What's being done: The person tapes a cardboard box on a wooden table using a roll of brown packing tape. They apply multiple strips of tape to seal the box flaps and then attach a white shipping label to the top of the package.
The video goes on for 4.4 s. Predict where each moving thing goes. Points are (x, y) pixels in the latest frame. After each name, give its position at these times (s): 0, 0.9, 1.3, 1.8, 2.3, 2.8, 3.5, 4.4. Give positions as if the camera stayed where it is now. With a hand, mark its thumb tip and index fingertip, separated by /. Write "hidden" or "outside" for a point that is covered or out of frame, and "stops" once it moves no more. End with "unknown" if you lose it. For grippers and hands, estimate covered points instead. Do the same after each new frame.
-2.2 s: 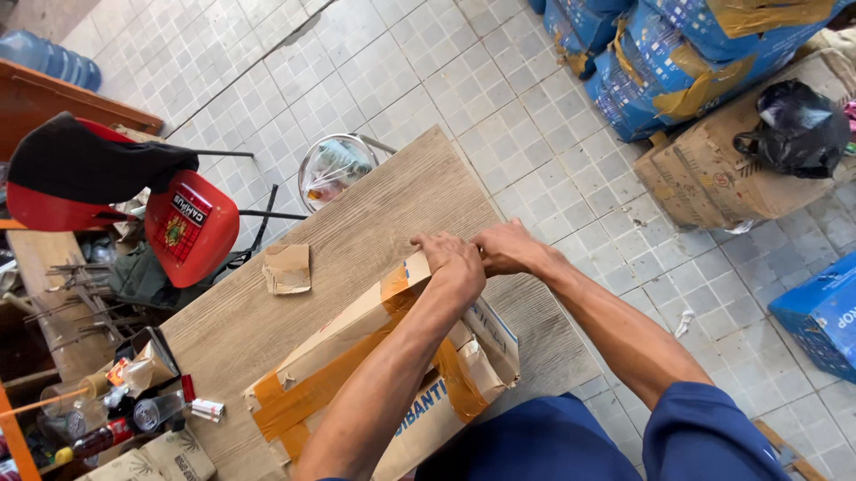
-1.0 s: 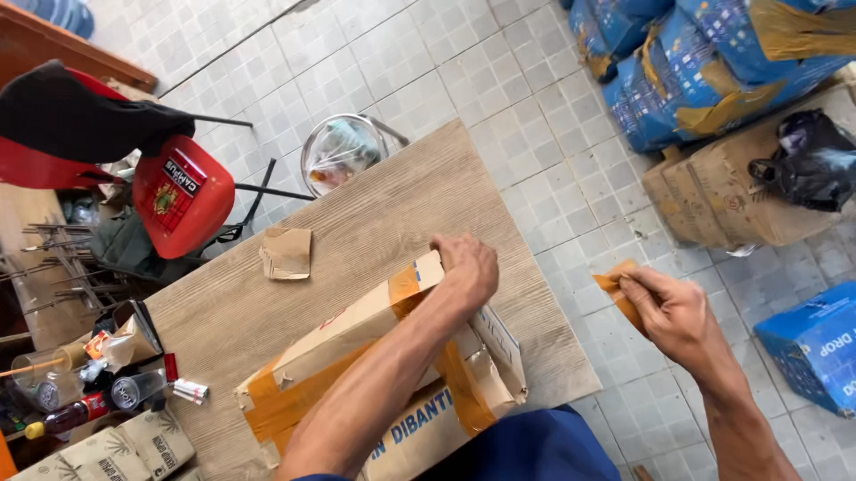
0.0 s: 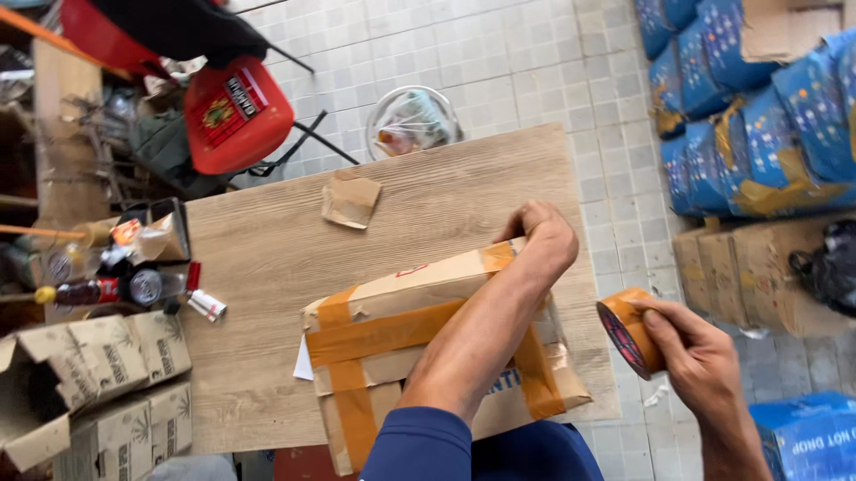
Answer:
roll of brown packing tape: (631, 331) (350, 447) (372, 442) (360, 441) (364, 442) (588, 367) (601, 347) (596, 343)
left hand: (533, 238)/(531, 238) (309, 435)/(308, 440) (297, 415)/(305, 422) (333, 403)/(344, 409) (308, 402)/(321, 373) (300, 390)/(356, 371) (551, 451)/(547, 356) (578, 331)/(559, 330)
right hand: (649, 318)/(636, 307) outside/(334, 383) (395, 471)/(341, 414) (377, 477)/(337, 422) (400, 478)/(343, 414) (573, 432)/(562, 348) (576, 346)/(591, 349) (585, 352)/(580, 340)

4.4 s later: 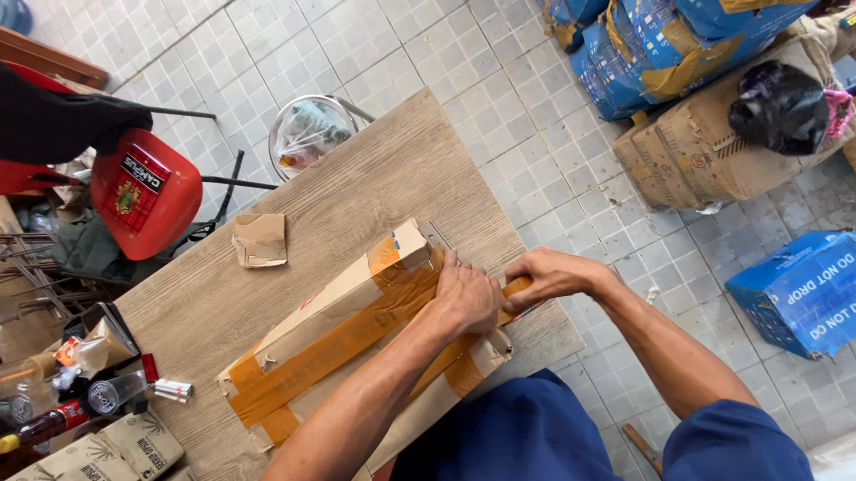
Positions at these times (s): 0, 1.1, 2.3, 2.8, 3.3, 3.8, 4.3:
roll of brown packing tape: (519, 297) (527, 315) (577, 335) (536, 337) (514, 353) (475, 405) (315, 453)
left hand: (498, 292)/(486, 295) (503, 286)/(492, 302) (508, 401)/(507, 324) (327, 401)/(249, 384) (408, 458)/(341, 398) (415, 474)/(328, 413) outside/(338, 457)
right hand: (509, 310)/(506, 299) (513, 309)/(513, 320) (573, 304)/(554, 306) (531, 307)/(517, 309) (516, 326)/(500, 320) (482, 402)/(470, 378) (295, 408)/(294, 392)

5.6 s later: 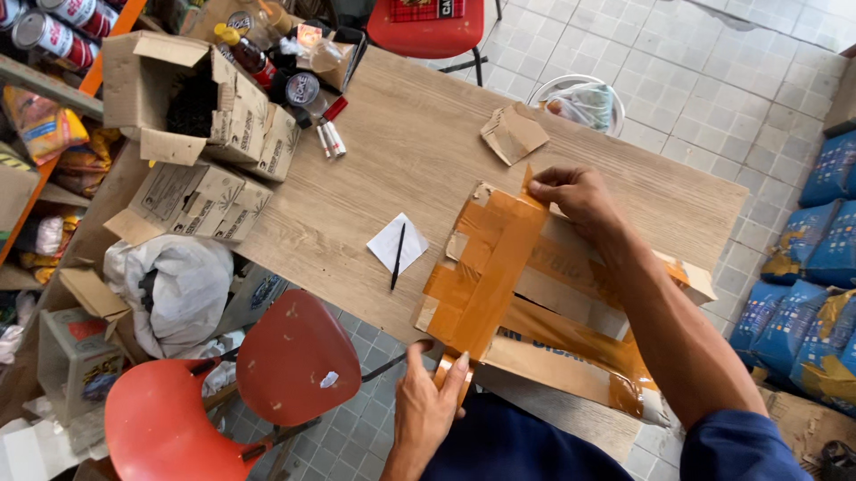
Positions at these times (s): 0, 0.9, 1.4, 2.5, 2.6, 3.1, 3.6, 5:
roll of brown packing tape: (452, 378) (451, 391) (449, 405) hidden hidden (476, 398) (523, 377) (475, 380)
left hand: (466, 356)/(436, 348) (456, 360)/(459, 365) (449, 370)/(452, 374) (422, 400)/(428, 407) (419, 397)/(428, 406) (504, 416)/(493, 360) (544, 362)/(499, 287) (475, 366)/(463, 362)
right hand: (527, 187)/(528, 186) (445, 344)/(419, 283) (447, 364)/(441, 355) (445, 358)/(419, 352) (442, 358)/(399, 341) (488, 383)/(482, 358) (518, 335)/(526, 335) (541, 226)/(550, 201)

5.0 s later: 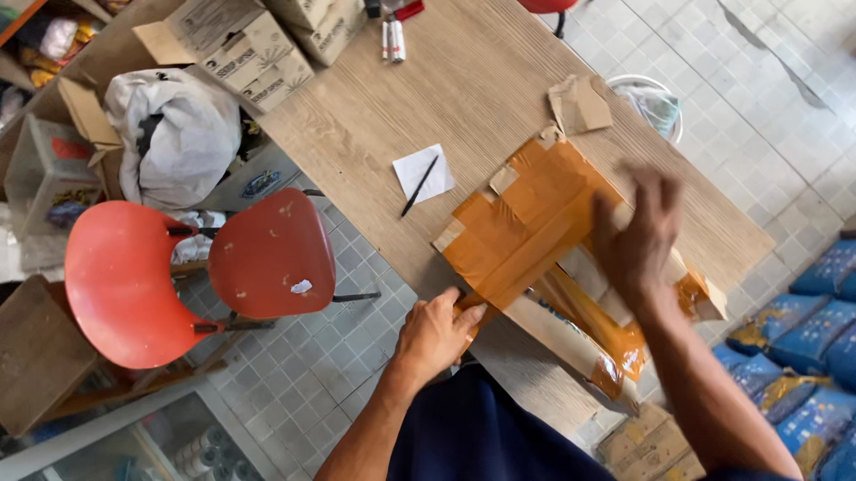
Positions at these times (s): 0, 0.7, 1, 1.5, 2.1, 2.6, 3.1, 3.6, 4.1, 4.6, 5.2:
roll of brown packing tape: (467, 321) (448, 332) (457, 332) hidden hidden hidden (449, 356) (509, 362) (482, 363) (478, 341) (468, 359)
left hand: (474, 307)/(459, 302) (457, 319)/(456, 325) (461, 314)/(461, 328) (415, 346)/(415, 350) (421, 340)/(425, 346) (431, 338)/(432, 346) (466, 350)/(465, 346) (539, 403)/(552, 336) (505, 357)/(482, 312) (507, 325)/(485, 315) (480, 333)/(480, 340)
right hand: (602, 189)/(624, 166) (457, 306)/(478, 314) (464, 308)/(478, 311) (466, 309)/(476, 310) (482, 325)/(442, 303) (503, 329)/(491, 264) (497, 426)/(469, 342) (522, 348)/(526, 356) (662, 187)/(667, 189) (620, 190)/(638, 176) (502, 329)/(479, 311)

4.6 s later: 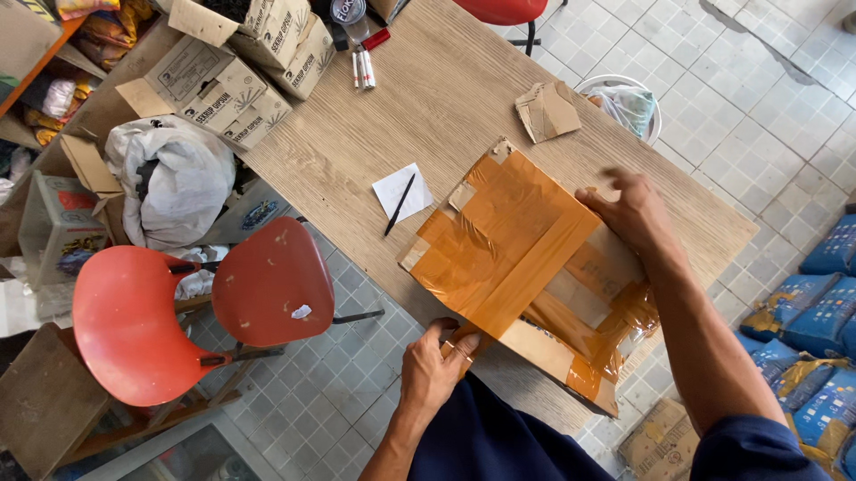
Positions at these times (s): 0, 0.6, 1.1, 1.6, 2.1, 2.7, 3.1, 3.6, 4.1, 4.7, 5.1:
roll of brown packing tape: (455, 354) (448, 372) (459, 377) (462, 370) (467, 364) (475, 355) (461, 329) (432, 333) (432, 278) (592, 360) (578, 314)
left hand: (479, 336)/(462, 328) (457, 346)/(459, 353) (458, 332)/(464, 336) (454, 323)/(463, 328) (397, 389)/(394, 397) (489, 330)/(472, 355) (500, 317)/(466, 350) (465, 327)/(441, 338) (446, 274)/(443, 276) (595, 387)/(623, 331) (639, 253)/(622, 260)
right hand: (577, 193)/(597, 177) (472, 341)/(448, 326) (459, 324)/(462, 322) (461, 326)/(463, 321) (460, 316)/(449, 297) (491, 370)/(475, 301) (495, 311)/(493, 258) (486, 301)/(510, 243) (418, 314)/(424, 249) (609, 367)/(630, 332) (558, 327)/(565, 329)

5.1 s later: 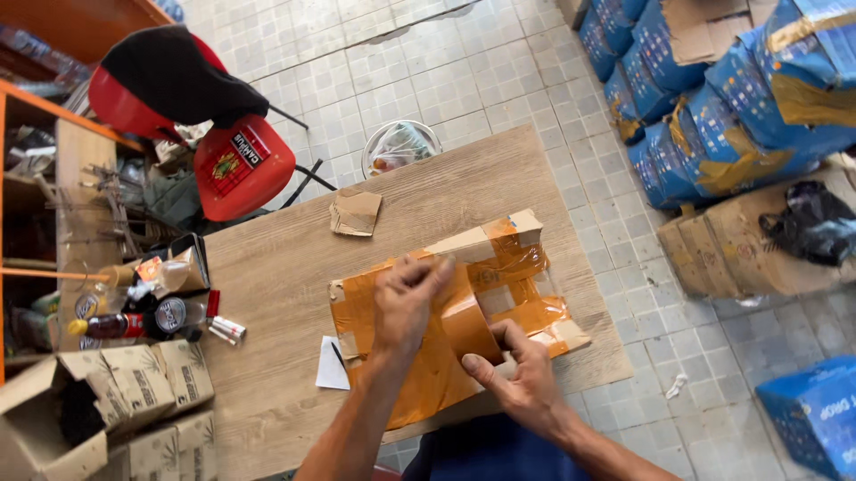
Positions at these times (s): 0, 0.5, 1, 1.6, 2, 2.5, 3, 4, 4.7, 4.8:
roll of brown packing tape: (471, 333) (486, 378) (506, 414) (508, 424) (510, 419) (512, 420) (511, 432) (541, 450) (538, 415) (540, 407)
left hand: (449, 264)/(452, 273) (449, 225)/(440, 227) (460, 241)/(459, 249) (481, 307)/(487, 253) (493, 402)/(518, 359) (499, 406)/(507, 391) (501, 396)/(503, 380) (533, 430)/(539, 404) (466, 204)/(464, 203) (469, 200)/(464, 201)
right hand: (468, 358)/(478, 349) (457, 386)/(479, 371) (477, 423)/(497, 406) (494, 415)/(509, 434) (492, 407)/(517, 436) (498, 413)/(499, 400) (514, 410)/(500, 420) (560, 450)/(537, 409) (529, 427)/(550, 374) (529, 410)/(551, 359)

